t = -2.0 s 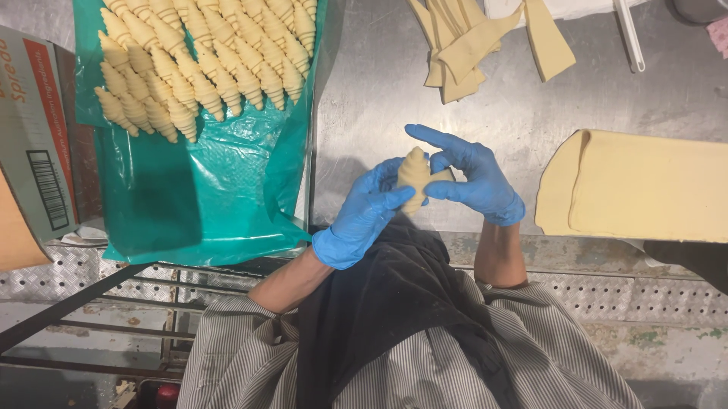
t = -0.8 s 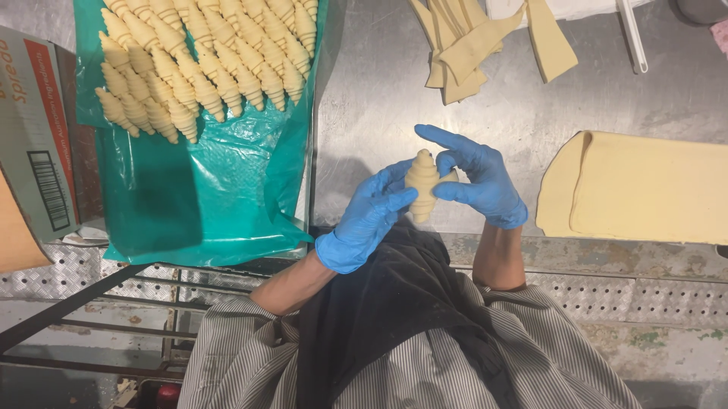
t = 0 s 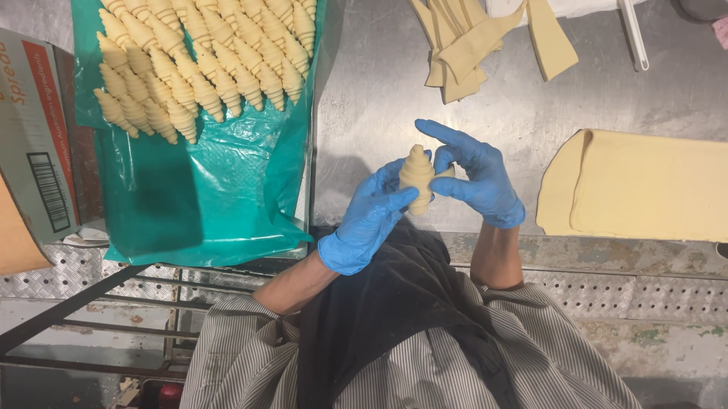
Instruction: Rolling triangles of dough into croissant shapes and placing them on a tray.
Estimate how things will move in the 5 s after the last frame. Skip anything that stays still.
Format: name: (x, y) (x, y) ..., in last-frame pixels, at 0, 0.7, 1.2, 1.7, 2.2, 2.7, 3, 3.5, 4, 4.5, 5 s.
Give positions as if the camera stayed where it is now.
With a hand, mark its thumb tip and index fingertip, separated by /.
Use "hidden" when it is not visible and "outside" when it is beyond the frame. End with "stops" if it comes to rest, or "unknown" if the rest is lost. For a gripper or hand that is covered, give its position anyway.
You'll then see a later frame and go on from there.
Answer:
rolled dough croissant: (416, 178) (423, 178) (418, 176) (423, 174) (409, 174) (326, 169) (199, 124) (184, 118) (210, 126) stops
pale croissant dough piece: (473, 47) (473, 47) (473, 47) (473, 47) (473, 47) (473, 47) (473, 47) (473, 47) (472, 60) (487, 48) (379, 87)
left hand: (409, 191)/(417, 163) (408, 186)/(418, 161) (411, 185)/(421, 157) (411, 184)/(419, 157) (394, 189)/(401, 157) (315, 177)/(314, 159) (214, 125)/(192, 122) (207, 119)/(175, 118) (287, 167)/(282, 158) (355, 173)/(356, 168) (353, 162)/(364, 151)
right hand: (429, 191)/(427, 125) (434, 189)/(434, 123) (432, 183)/(433, 121) (434, 177)/(442, 116) (422, 171)/(422, 112) (342, 163)/(335, 127) (373, 140)/(368, 118) (446, 109)/(456, 94) (437, 82)/(487, 42) (489, 48)/(488, 56) (388, 123)/(385, 113)

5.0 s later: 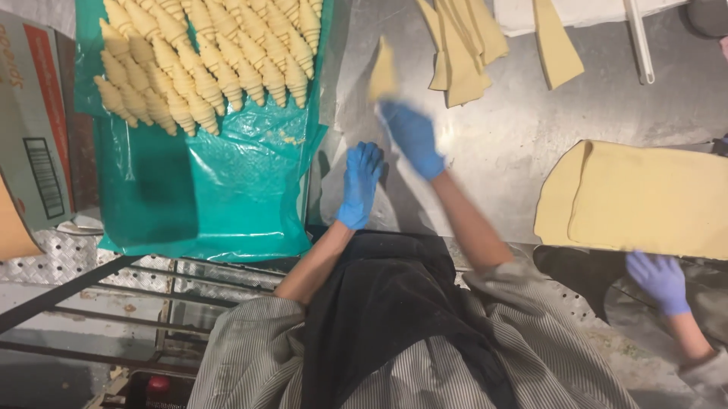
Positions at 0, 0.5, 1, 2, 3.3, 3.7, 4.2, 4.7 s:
pale croissant dough piece: (383, 77) (366, 141) (364, 151) (370, 120) (386, 133) stops
left hand: (353, 154)/(365, 143) (361, 170)/(363, 167) (382, 216)/(372, 191) (395, 218)/(380, 176) (389, 210)/(360, 169) (392, 227)/(367, 177) (396, 235)/(383, 186) (397, 233)/(383, 184)
right hand: (391, 116)/(389, 105) (390, 129)/(372, 141) (361, 131)/(357, 129) outside/(357, 7) (406, 159)/(416, 136) (393, 213)/(409, 182) (386, 221)/(390, 189) (381, 218)/(387, 187)

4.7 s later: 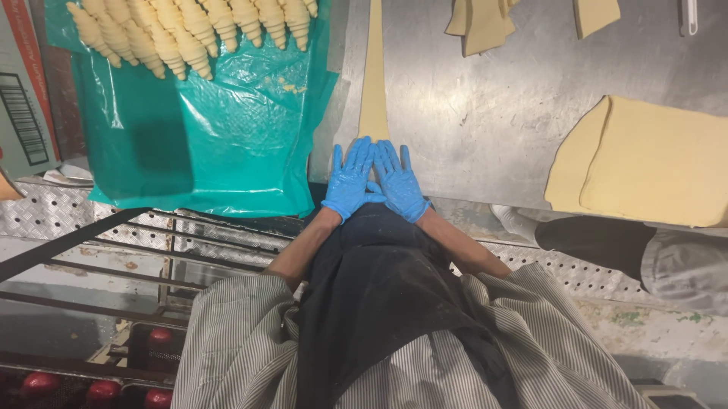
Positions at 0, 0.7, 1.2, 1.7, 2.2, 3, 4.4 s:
left hand: (384, 199)/(371, 145) (387, 197)/(372, 144) (387, 193)/(372, 140) (387, 186)/(372, 133) (366, 140)/(372, 126) (370, 135)/(374, 120) (373, 109)/(389, 71)
right hand: (368, 182)/(375, 149) (370, 179)/(378, 144) (371, 173)/(377, 139) (373, 163)/(375, 133) (378, 144)/(378, 126) (377, 138)/(377, 122) (384, 114)/(391, 86)

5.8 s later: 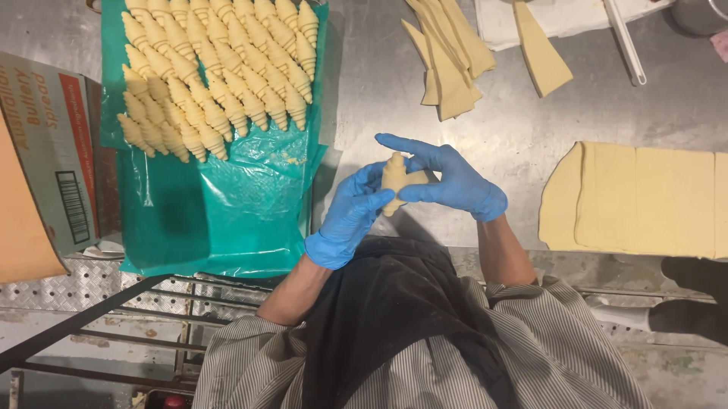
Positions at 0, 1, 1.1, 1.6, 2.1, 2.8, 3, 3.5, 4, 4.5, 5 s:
pale croissant dough piece: (395, 182) (411, 191) (409, 193) (409, 190) (411, 189) (411, 190) (409, 187) (414, 188) (412, 190) (408, 183) (413, 183)
left hand: (387, 193)/(394, 169) (400, 201)/(408, 176) (401, 203)/(408, 177) (403, 203)/(409, 178) (403, 202)/(410, 174) (403, 201)/(410, 175) (403, 202)/(410, 177) (403, 200)/(411, 176) (405, 200)/(413, 168) (400, 198)/(406, 167) (401, 198)/(406, 172)
right hand: (402, 197)/(385, 136) (420, 206)/(408, 143) (419, 208)/(406, 144) (419, 207)/(408, 143) (420, 204)/(412, 140) (421, 200)/(413, 140) (421, 201)/(414, 139) (427, 196)/(424, 136) (428, 193)/(426, 134) (422, 195)/(421, 134) (425, 195)/(429, 133)

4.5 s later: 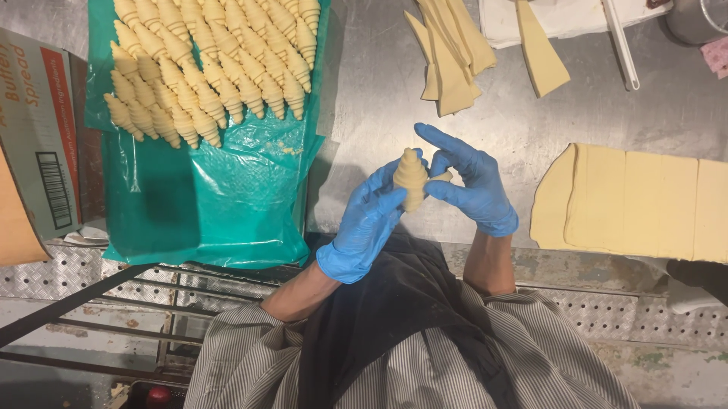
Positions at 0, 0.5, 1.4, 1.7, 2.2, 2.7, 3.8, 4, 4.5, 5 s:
pale croissant dough piece: (411, 178) (416, 179) (415, 180) (412, 188) (340, 158) (234, 115) (239, 129) stops
flat dough triangle: (541, 57) (541, 57) (541, 57) (541, 57) (541, 57) (541, 57) (549, 44) (557, 44) (475, 82) (365, 152)
left hand: (402, 193)/(408, 162) (402, 193)/(408, 167) (404, 197)/(409, 163) (400, 204)/(409, 173) (334, 163)/(335, 150) (252, 115)/(234, 115) (277, 142)/(278, 137) (305, 139)/(307, 138) (411, 142)/(406, 117) (369, 163)/(379, 168)
right hand: (424, 192)/(426, 129) (427, 191)/(434, 128) (428, 185)/(434, 128) (424, 194)/(423, 129) (376, 155)/(374, 127) (398, 136)/(393, 123) (567, 68)/(588, 73) (570, 55)/(586, 56) (461, 92)/(470, 76) (378, 172)/(378, 144)

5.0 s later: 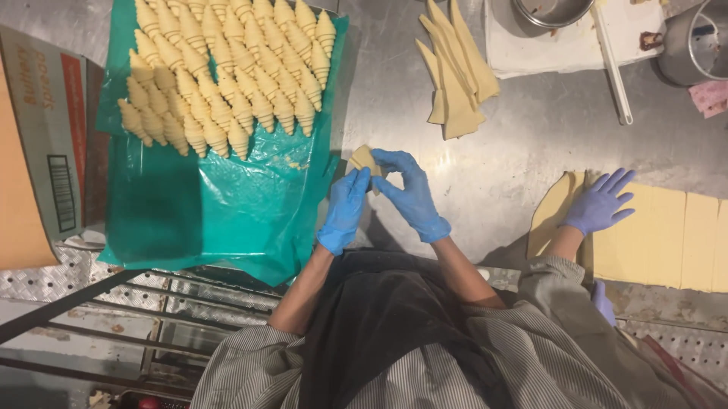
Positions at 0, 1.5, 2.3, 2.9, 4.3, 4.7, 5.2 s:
flat dough triangle: (364, 161) (371, 167) (376, 166) (374, 162) (386, 123) (394, 140) (394, 140)
left hand: (367, 172)/(376, 177) (358, 170)/(356, 161) (375, 215)/(377, 210) (400, 227)/(388, 187) (401, 217)/(390, 178) (394, 220)/(372, 180) (394, 246)/(377, 195)
right hand: (375, 181)/(376, 154) (426, 144)/(411, 159) (373, 135)/(365, 136) (373, 127)/(366, 128) outside (413, 186)/(426, 165) (388, 226)/(399, 197)

